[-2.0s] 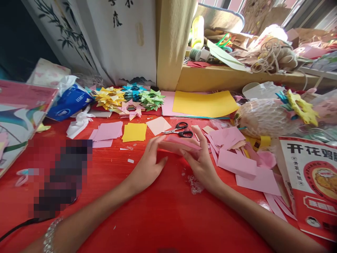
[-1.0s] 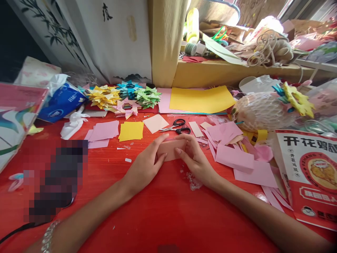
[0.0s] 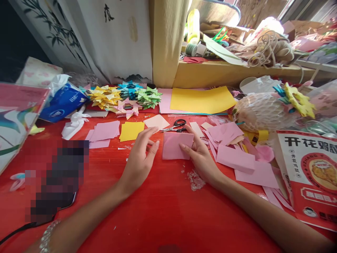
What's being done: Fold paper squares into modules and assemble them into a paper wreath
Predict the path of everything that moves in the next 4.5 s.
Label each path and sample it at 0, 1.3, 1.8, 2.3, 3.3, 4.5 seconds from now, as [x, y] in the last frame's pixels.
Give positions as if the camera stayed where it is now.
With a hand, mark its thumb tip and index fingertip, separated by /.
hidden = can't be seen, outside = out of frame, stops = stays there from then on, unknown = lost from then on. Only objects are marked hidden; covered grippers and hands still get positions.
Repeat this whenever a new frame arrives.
stack of peach paper squares: hidden hidden hidden [168, 146] [161, 138] [152, 155]
left hand: [159, 144]/[163, 133] [163, 150]/[163, 136] [166, 152]/[167, 149] [170, 153]/[170, 155] [167, 147]/[171, 145] [158, 138]/[153, 134]
right hand: [182, 144]/[183, 127] [179, 147]/[174, 143] [179, 147]/[176, 147] [178, 150]/[177, 153] [178, 147]/[174, 144] [181, 144]/[181, 143]

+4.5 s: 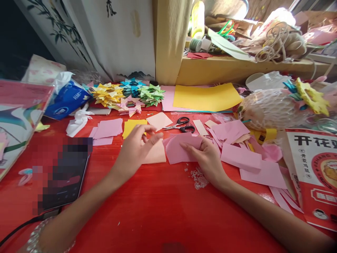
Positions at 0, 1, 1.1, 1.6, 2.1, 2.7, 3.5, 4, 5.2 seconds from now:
stack of pink paper squares: [182, 148] [173, 143] [174, 143] [174, 144] [173, 147] [172, 151] [177, 149] [187, 140] [185, 145]
left hand: [160, 136]/[156, 132] [160, 137]/[158, 138] [160, 137]/[158, 137] [159, 138]/[157, 136] [161, 141]/[159, 135] [162, 139]/[160, 144] [172, 152]/[168, 142] [162, 146]/[159, 139] [164, 144]/[160, 139]
right hand: [184, 142]/[184, 141] [185, 140]/[177, 141] [185, 140]/[178, 142] [186, 141]/[180, 140] [181, 144]/[179, 147] [184, 141]/[182, 148] [181, 149]/[177, 147] [190, 138]/[189, 137] [177, 154]/[174, 155]

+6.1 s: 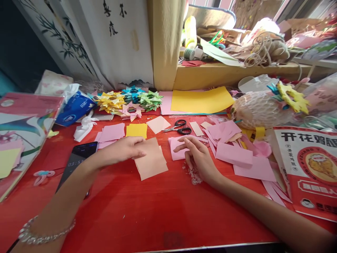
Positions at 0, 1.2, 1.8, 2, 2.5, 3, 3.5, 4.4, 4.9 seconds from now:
stack of peach paper squares: [151, 159] [164, 158] [163, 150] [164, 152] [166, 168] [169, 153] [169, 157] [155, 153] [153, 152]
left hand: [147, 151]/[147, 146] [158, 158]/[166, 149] [164, 152]/[161, 136] [163, 150]/[159, 135] [160, 151]/[166, 146] [165, 152]/[161, 136] [162, 156]/[167, 138] [150, 150]/[159, 139] [148, 146]/[154, 137]
right hand: [187, 139]/[181, 143] [172, 155]/[175, 137] [177, 156]/[174, 144] [174, 158]/[171, 144] [175, 161]/[174, 143] [180, 154]/[178, 143] [179, 155]/[178, 140] [175, 157]/[170, 145] [195, 140]/[187, 134]

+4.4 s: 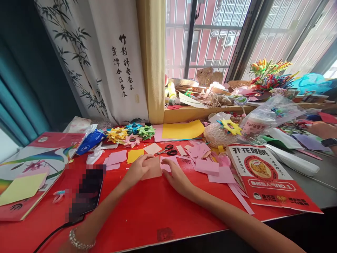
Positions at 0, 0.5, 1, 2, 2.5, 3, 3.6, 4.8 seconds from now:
stack of pink paper squares: [168, 164] [168, 164] [168, 164] [174, 164] [175, 154] [174, 157] [173, 155] [173, 154]
left hand: [147, 166]/[154, 158] [146, 164]/[150, 158] [164, 171]/[165, 166] [170, 167]/[169, 158] [170, 152]/[172, 147] [170, 151]/[171, 150] [169, 149]/[167, 149] [167, 148]/[166, 149]
right hand: [164, 170]/[161, 162] [176, 156]/[172, 153] [180, 159]/[177, 155] [178, 159]/[178, 151] [180, 153]/[177, 150] [177, 154]/[174, 154] stops

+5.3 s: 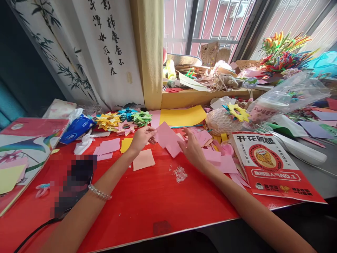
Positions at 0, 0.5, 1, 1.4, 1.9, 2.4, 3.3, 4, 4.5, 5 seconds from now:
single pink paper sheet: [165, 135] [161, 149] [164, 151] [163, 148] [168, 150] [168, 161] [163, 165] [162, 168] [163, 169] [166, 179]
left hand: [159, 131]/[156, 132] [157, 149]/[155, 145] [154, 154]/[158, 146] [153, 153]/[157, 145] [156, 162]/[169, 156] [157, 156]/[159, 146] [164, 160]/[164, 154] [160, 158]/[159, 160] [160, 157]/[160, 161] [165, 163]/[165, 168]
right hand: [179, 142]/[182, 130] [168, 150]/[164, 152] [177, 140]/[173, 145] [173, 148]/[168, 143] [177, 144]/[171, 145] [170, 152]/[169, 158] [166, 156]/[162, 161] [165, 158]/[164, 161] [164, 157]/[167, 163] [163, 161]/[165, 166]

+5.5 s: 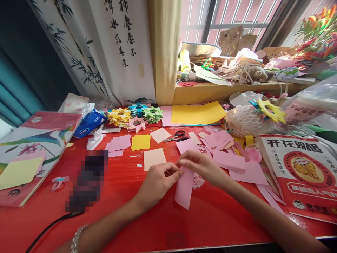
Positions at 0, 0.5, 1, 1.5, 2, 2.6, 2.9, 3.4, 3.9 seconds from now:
single pink paper sheet: [185, 186] [198, 151] [171, 162] [168, 159] [169, 166] [177, 165] [179, 170] [176, 165] [175, 165]
left hand: [184, 171]/[183, 178] [182, 170]/[178, 179] [175, 156]/[177, 169] [170, 154]/[167, 157] [170, 154]/[168, 155] [177, 162]/[172, 167] [179, 166]/[171, 171] [171, 156]/[168, 166] [170, 154]/[166, 159]
right hand: [184, 156]/[185, 163] [204, 136]/[205, 148] [173, 188]/[169, 186] [174, 166]/[175, 174] [171, 168]/[176, 178] [172, 169]/[173, 177] [171, 174]/[176, 183] [171, 176]/[175, 182] [170, 178]/[175, 181]

